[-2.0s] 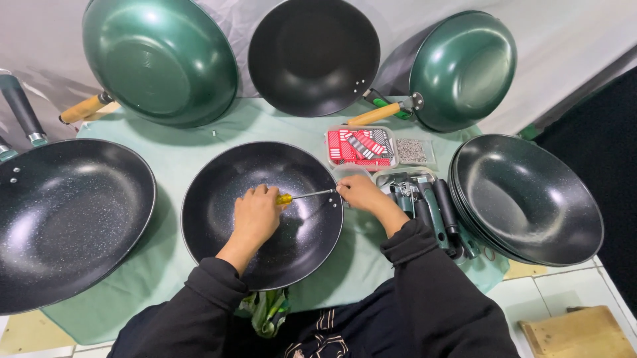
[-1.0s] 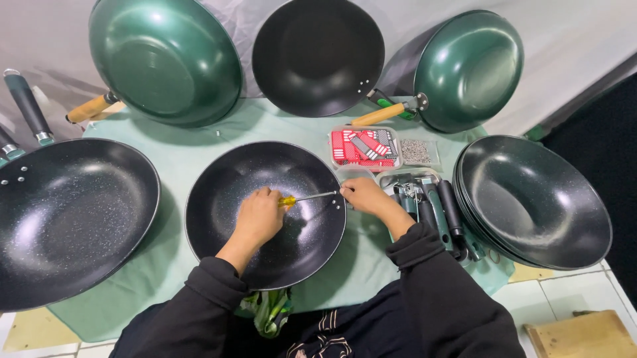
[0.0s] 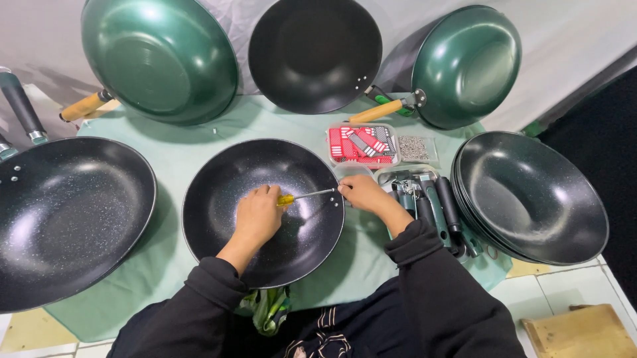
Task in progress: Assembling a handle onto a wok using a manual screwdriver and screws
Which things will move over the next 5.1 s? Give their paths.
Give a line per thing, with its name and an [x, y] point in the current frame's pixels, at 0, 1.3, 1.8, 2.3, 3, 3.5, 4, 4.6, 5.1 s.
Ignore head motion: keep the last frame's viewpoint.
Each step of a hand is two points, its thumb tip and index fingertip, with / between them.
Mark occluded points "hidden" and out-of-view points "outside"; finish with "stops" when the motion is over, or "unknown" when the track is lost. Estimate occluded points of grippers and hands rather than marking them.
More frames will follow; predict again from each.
right hand: [343, 186]/[340, 189] [340, 186]/[339, 188] [340, 186]/[338, 186] [340, 186]/[338, 188] [340, 186]/[338, 188] [344, 188]/[342, 182] [357, 193]/[357, 183] [334, 208]/[344, 179] [339, 212]/[341, 182]

